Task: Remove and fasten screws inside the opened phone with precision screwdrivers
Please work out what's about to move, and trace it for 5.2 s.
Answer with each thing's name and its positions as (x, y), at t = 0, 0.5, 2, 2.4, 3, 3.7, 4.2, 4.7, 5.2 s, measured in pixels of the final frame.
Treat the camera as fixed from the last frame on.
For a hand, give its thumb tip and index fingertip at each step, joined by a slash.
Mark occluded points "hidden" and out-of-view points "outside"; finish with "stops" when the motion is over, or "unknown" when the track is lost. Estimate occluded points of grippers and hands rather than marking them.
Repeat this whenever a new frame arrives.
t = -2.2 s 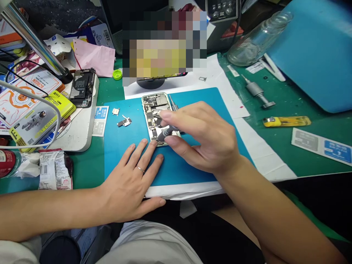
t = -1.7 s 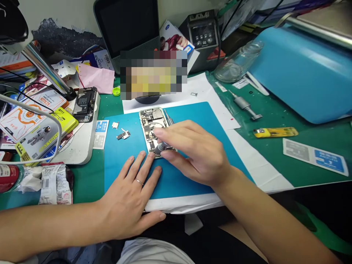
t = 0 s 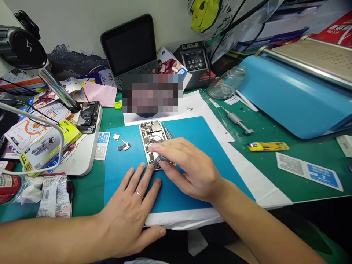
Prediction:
dark gray precision screwdriver: (158, 160) (159, 160) (157, 160) (160, 158) (208, 131) (190, 132) (178, 129) (177, 130) (179, 123)
right hand: (161, 161)/(149, 150) (158, 163)/(149, 154) (157, 168)/(147, 152) (160, 163)/(151, 149) (196, 135)/(218, 122) (184, 132)/(177, 133) (176, 136)/(170, 131) (176, 136)/(169, 126) (185, 129)/(174, 119)

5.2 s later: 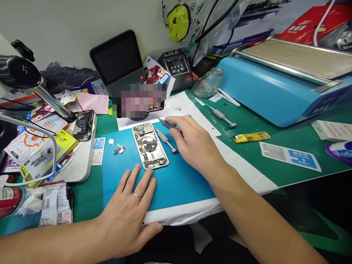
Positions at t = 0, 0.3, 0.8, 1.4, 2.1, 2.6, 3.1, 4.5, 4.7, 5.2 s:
dark gray precision screwdriver: (168, 125) (177, 113) (212, 123) (184, 117) (177, 125) (169, 139) (166, 141) (160, 147) (159, 148) (159, 151)
silver precision screwdriver: (164, 139) (164, 139) (164, 139) (176, 133) (163, 133) stops
right hand: (173, 130)/(163, 122) (183, 126)/(164, 121) (190, 125)/(198, 110) (179, 122)/(175, 118) (171, 132)/(179, 113) (164, 147)/(172, 126) (162, 148)/(165, 129) (156, 155)/(153, 140) (156, 155)/(152, 140) (154, 157)/(153, 145)

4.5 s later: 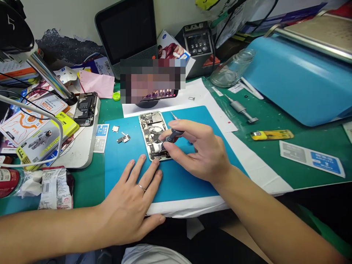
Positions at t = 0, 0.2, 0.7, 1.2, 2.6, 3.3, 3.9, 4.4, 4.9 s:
dark gray precision screwdriver: (172, 136) (171, 137) (171, 140) (166, 144) (169, 141) (168, 139) (168, 141) (166, 140) (171, 136)
right hand: (165, 145)/(167, 126) (165, 145)/(166, 126) (162, 147)/(168, 133) (165, 148)/(162, 137) (169, 146)/(165, 135) (166, 142)/(162, 130) (165, 144)/(163, 134) (165, 144)/(161, 132) (166, 143)/(167, 125)

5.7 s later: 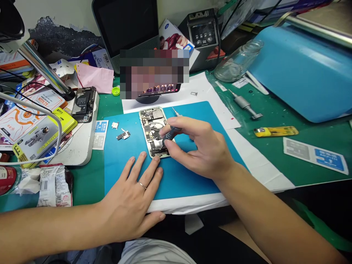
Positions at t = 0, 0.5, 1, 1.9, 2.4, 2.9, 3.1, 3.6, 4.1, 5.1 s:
dark gray precision screwdriver: (171, 134) (173, 133) (171, 135) (171, 135) (167, 138) (169, 138) (172, 134) (164, 140) (163, 137) (158, 140)
right hand: (168, 141)/(166, 122) (169, 140)/(170, 121) (167, 143)/(165, 124) (166, 142)/(164, 131) (165, 144)/(162, 131) (167, 144)/(163, 129) (168, 142)/(169, 120) (162, 148)/(168, 130) (160, 145)/(165, 129) (156, 146)/(153, 134)

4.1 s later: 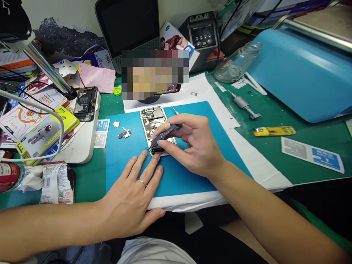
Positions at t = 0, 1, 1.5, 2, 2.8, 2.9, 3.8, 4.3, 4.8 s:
dark gray precision screwdriver: (164, 135) (159, 138) stops
right hand: (161, 142)/(165, 126) (157, 143)/(154, 131) (154, 143)/(149, 130) stops

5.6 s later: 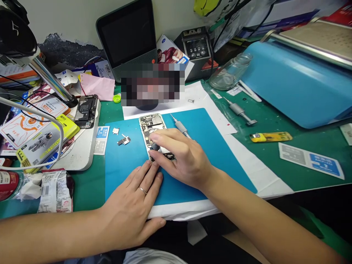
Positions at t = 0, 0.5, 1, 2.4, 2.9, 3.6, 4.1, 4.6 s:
dark gray precision screwdriver: (155, 147) (156, 146) (155, 146) (156, 145) (156, 146) (158, 143) (160, 142) (158, 144)
right hand: (153, 150)/(150, 141) (154, 149)/(150, 141) (155, 149)/(150, 141) (156, 151)/(152, 136) (155, 151)/(150, 136) (156, 149)/(152, 131) (157, 149)/(159, 132) (153, 152)/(159, 133)

